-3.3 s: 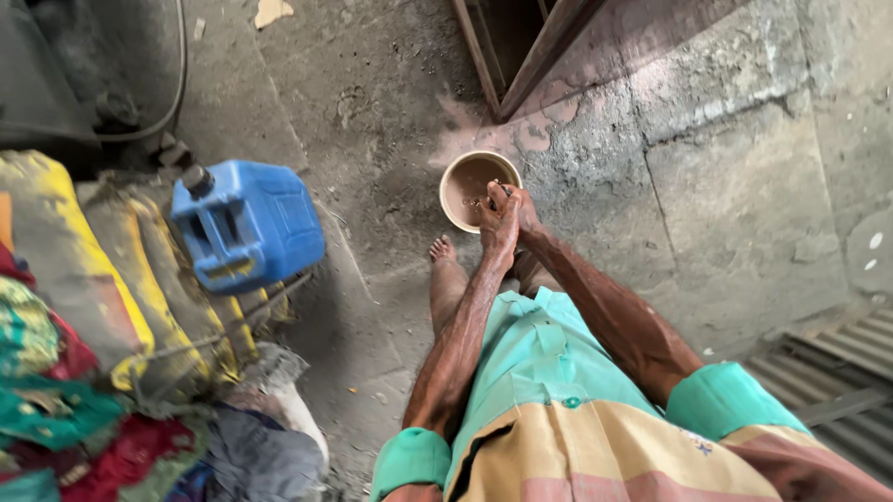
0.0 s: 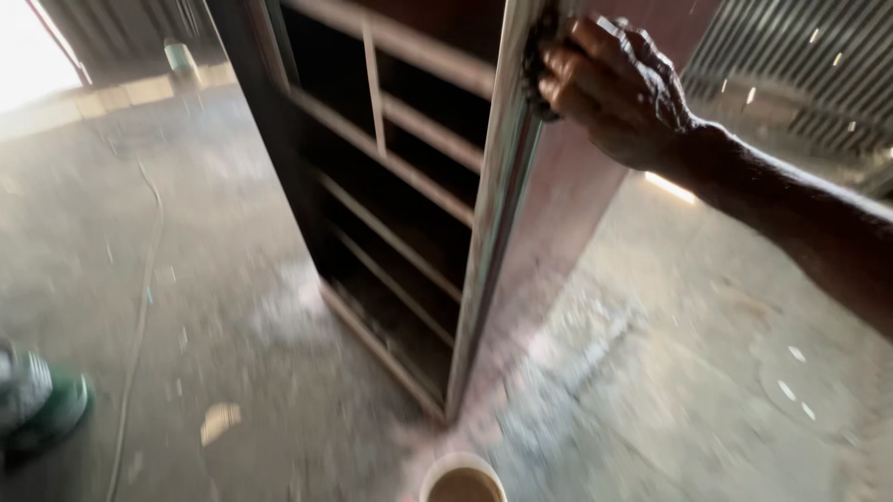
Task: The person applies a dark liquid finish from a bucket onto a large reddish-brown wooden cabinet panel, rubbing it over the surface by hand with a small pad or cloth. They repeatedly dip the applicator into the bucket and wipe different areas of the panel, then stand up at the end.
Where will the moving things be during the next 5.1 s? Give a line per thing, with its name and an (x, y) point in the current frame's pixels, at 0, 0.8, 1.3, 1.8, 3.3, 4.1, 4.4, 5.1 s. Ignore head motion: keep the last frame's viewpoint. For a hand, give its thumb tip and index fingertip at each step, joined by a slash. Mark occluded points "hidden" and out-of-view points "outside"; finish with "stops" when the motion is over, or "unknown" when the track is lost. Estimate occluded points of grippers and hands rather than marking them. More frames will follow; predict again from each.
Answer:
small dark cloth pad: (540, 67) (501, 354) (487, 408) (476, 449) outside (323, 492) (372, 458) (511, 302)
left hand: (421, 460)/(420, 454) outside outside outside outside/(414, 493) outside/(320, 482) (346, 453)/(345, 445) (238, 436)/(245, 444)
right hand: (548, 91)/(554, 83) (513, 377)/(487, 370) unknown

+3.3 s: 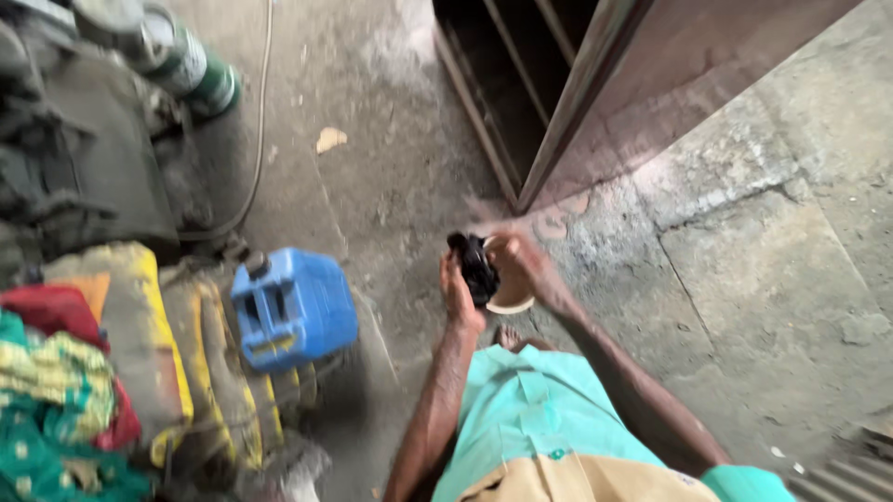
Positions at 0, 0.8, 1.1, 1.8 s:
small dark cloth pad: (474, 268) (386, 214) (433, 204) (645, 94)
left hand: (456, 254)/(461, 244) (374, 218)/(387, 207) (410, 190)/(414, 186) (332, 149)/(339, 159)
right hand: (513, 248)/(496, 235) (386, 234)/(396, 203) (436, 191)/(446, 181) (627, 88)/(663, 83)

